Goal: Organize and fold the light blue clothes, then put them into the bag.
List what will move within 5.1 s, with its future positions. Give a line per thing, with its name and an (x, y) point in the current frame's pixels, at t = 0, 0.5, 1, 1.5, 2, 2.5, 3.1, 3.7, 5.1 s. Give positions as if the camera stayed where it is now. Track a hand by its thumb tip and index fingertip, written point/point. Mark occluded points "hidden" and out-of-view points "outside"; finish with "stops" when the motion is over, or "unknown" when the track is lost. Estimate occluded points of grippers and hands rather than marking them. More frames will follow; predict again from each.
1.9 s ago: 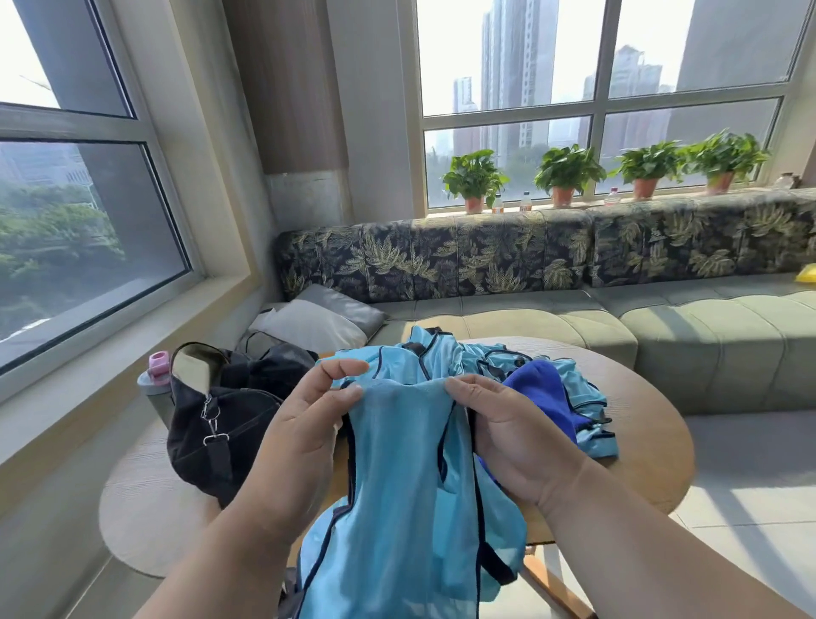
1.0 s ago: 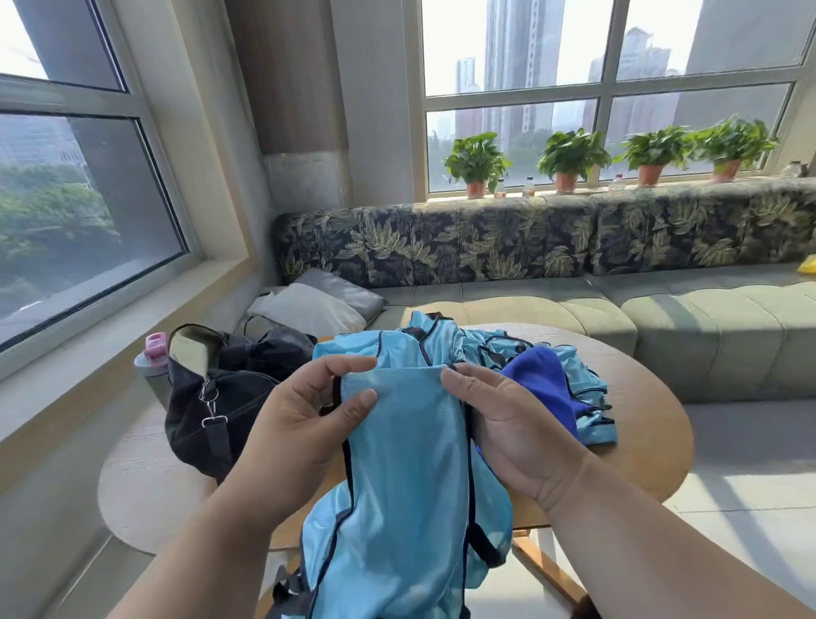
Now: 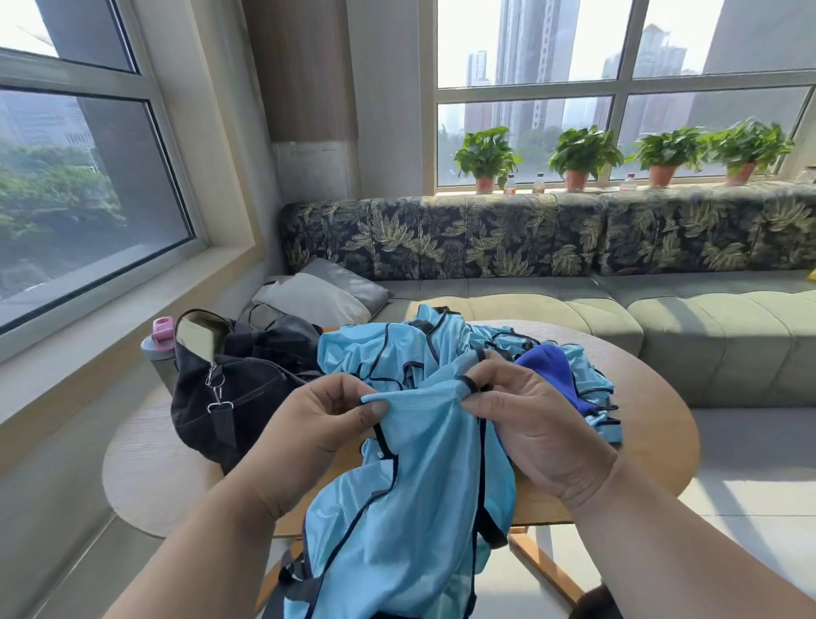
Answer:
light blue sports bib with black trim: (418, 500) (424, 495) (422, 495) (407, 499) (418, 503) (402, 508) (406, 517) (399, 508) (408, 508)
left hand: (392, 401)/(379, 406) (339, 377)/(365, 373) (422, 385)/(433, 407) (429, 418)/(437, 413) (409, 387)/(411, 395) (398, 384)/(403, 390) (323, 380)/(327, 334) (377, 379)/(367, 325) (363, 367)/(387, 381)
right hand: (459, 405)/(457, 388) (505, 349)/(496, 330) (487, 377)/(487, 367) (460, 366)/(445, 339) (478, 377)/(469, 345) (442, 420)/(429, 371) (495, 342)/(480, 326) (417, 390)/(399, 413) (443, 424)/(415, 427)

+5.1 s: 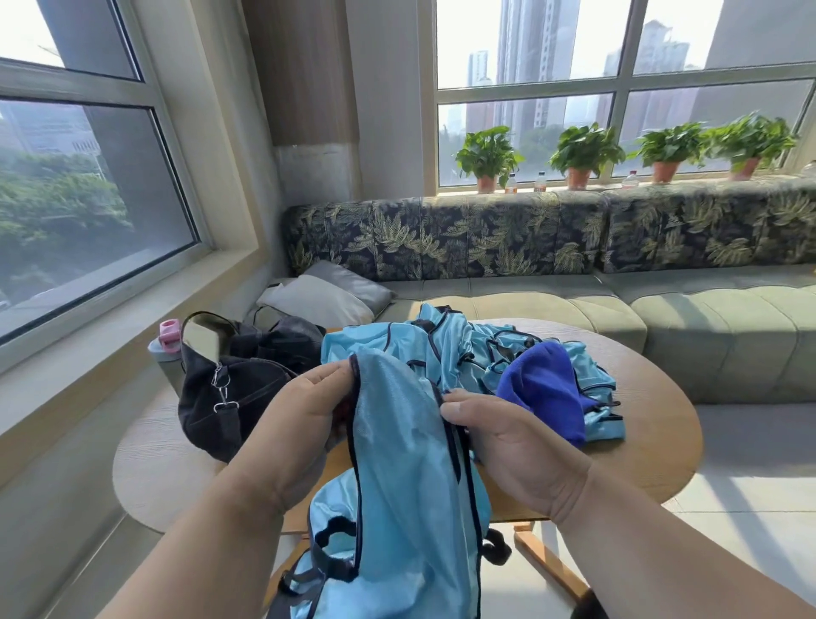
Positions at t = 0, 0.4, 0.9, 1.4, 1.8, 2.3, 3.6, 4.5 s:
light blue sports bib with black trim: (408, 500) (412, 497) (423, 497) (424, 496) (418, 506) (408, 514) (412, 450) (440, 420)
left hand: (363, 364)/(386, 377) (366, 362)/(378, 367) (322, 355)/(314, 337) (429, 382)/(422, 347) (440, 392)/(435, 393) (429, 394)/(423, 402) (219, 302)/(230, 300) (332, 236)/(347, 215)
right hand: (440, 417)/(415, 422) (440, 411)/(432, 402) (503, 349)/(503, 318) (475, 369)/(467, 340) (466, 369)/(455, 338) (452, 406)/(460, 406) (606, 281)/(594, 296) (484, 242)/(481, 245)

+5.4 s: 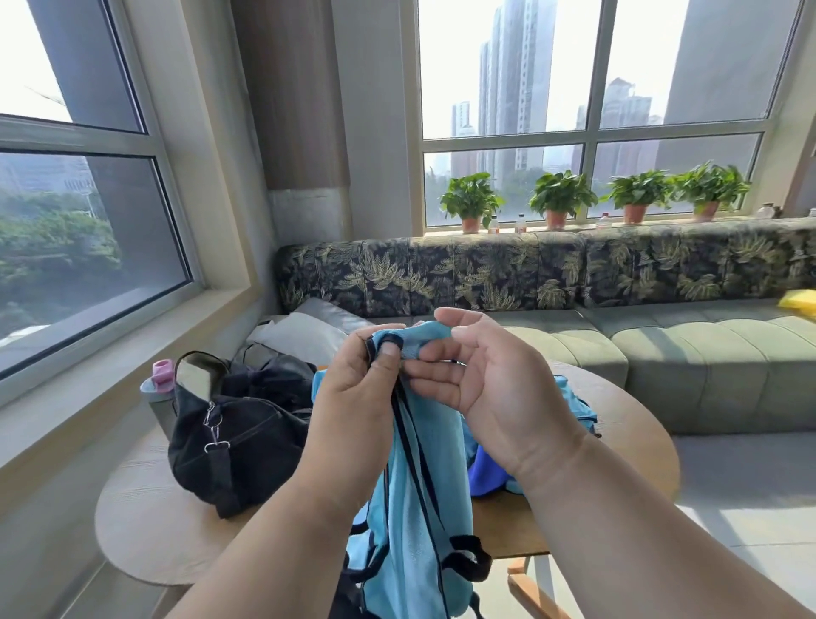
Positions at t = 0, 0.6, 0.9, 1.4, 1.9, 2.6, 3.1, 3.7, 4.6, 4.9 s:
left hand: (391, 344)/(410, 337) (367, 348)/(395, 335) (367, 353)/(393, 340) (366, 361)/(387, 348) (372, 367)/(387, 358) (367, 362)/(364, 343) (366, 367)/(398, 368) (379, 383)/(402, 371) (352, 375)/(378, 370) (357, 388)/(374, 388)
right hand: (452, 336)/(432, 317) (419, 380)/(418, 369) (425, 372)/(424, 377) (432, 383)/(428, 387) (423, 382)/(402, 393) (433, 374)/(424, 362) (431, 373)/(424, 361) (439, 370)/(441, 361) (426, 377)/(425, 370) (428, 373)/(425, 372)

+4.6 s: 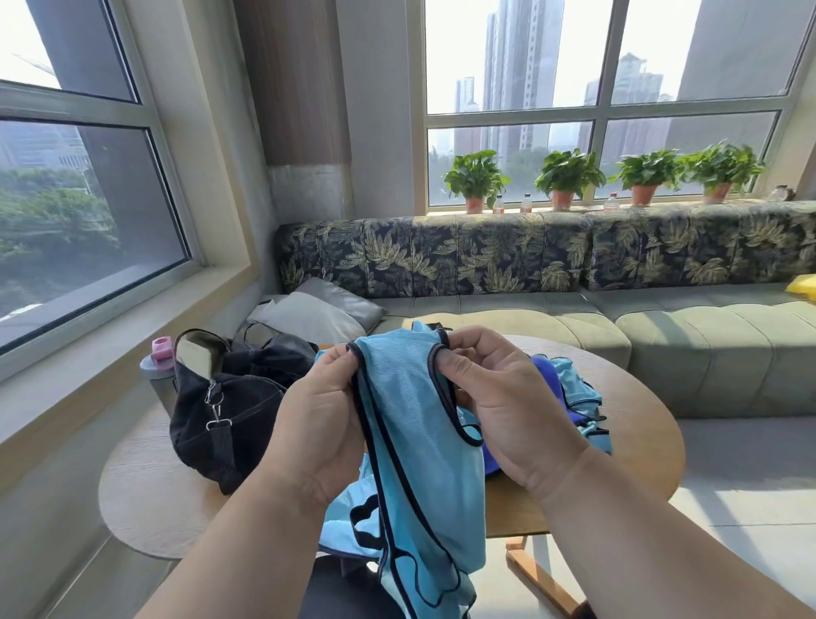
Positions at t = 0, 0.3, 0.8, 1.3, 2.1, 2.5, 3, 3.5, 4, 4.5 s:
light blue sports bib with black trim: (425, 475) (425, 477) (431, 475) (427, 477) (389, 475) (394, 467) (417, 439) (407, 419) (424, 422) (430, 429)
left hand: (359, 352)/(385, 348) (363, 365)/(380, 366) (364, 367)/(374, 366) (395, 364)/(373, 350) (349, 364)/(335, 327) (310, 347)/(301, 322) (285, 277)/(288, 262) (288, 207)/(276, 181) (306, 193)/(292, 173) (313, 246)/(319, 232)
right hand: (436, 355)/(435, 348) (438, 351)/(435, 350) (447, 343)/(442, 347) (433, 359)/(445, 350) (410, 477)/(410, 493) (437, 457)/(445, 446) (463, 365)/(496, 375) (485, 362)/(524, 356) (440, 322)/(468, 334) (451, 315)/(509, 339)

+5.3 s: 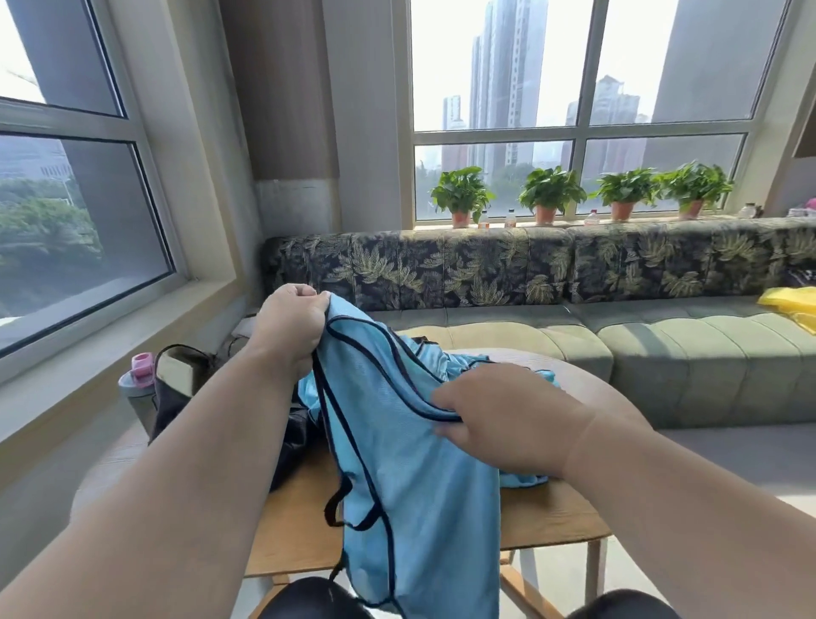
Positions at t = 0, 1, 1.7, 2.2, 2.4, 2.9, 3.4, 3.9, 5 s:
light blue sports bib with black trim: (411, 472) (434, 486) (436, 490) (419, 479) (416, 485) (436, 479) (435, 469) (459, 478) (447, 491)
left hand: (328, 291)/(315, 303) (369, 397)/(384, 395) (395, 421)/(394, 398) (414, 389)/(424, 365) (380, 382)/(394, 366) (338, 381)/(349, 371) (277, 369)/(342, 374) (363, 421)/(423, 433) (397, 460)/(416, 462)
right hand: (435, 423)/(467, 419) (440, 389)/(465, 388) (447, 376)/(440, 367) (436, 506)/(424, 483) (446, 476)/(420, 467) (473, 388)/(465, 403) (479, 358)/(439, 372) (505, 363)/(460, 376) (487, 380)/(449, 388)

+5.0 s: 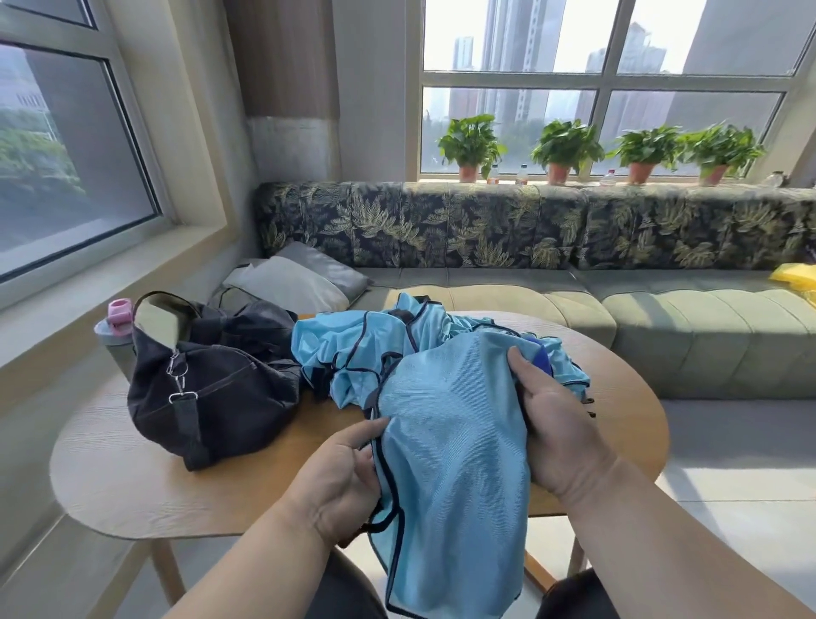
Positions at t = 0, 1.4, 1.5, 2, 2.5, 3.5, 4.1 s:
light blue sports bib with black trim: (453, 466) (471, 464) (474, 469) (470, 477) (476, 475) (454, 481) (435, 464)
left hand: (399, 429)/(417, 431) (399, 414)/(443, 433) (402, 412)/(443, 428) (408, 415)/(429, 432) (413, 429)/(447, 419) (397, 421)/(422, 403) (389, 423)/(411, 413)
right hand: (505, 348)/(460, 355) (521, 355)/(479, 365) (527, 352)/(484, 361) (524, 361)/(480, 371) (510, 370)/(463, 381) (512, 369)/(463, 378) (497, 383)/(478, 378)

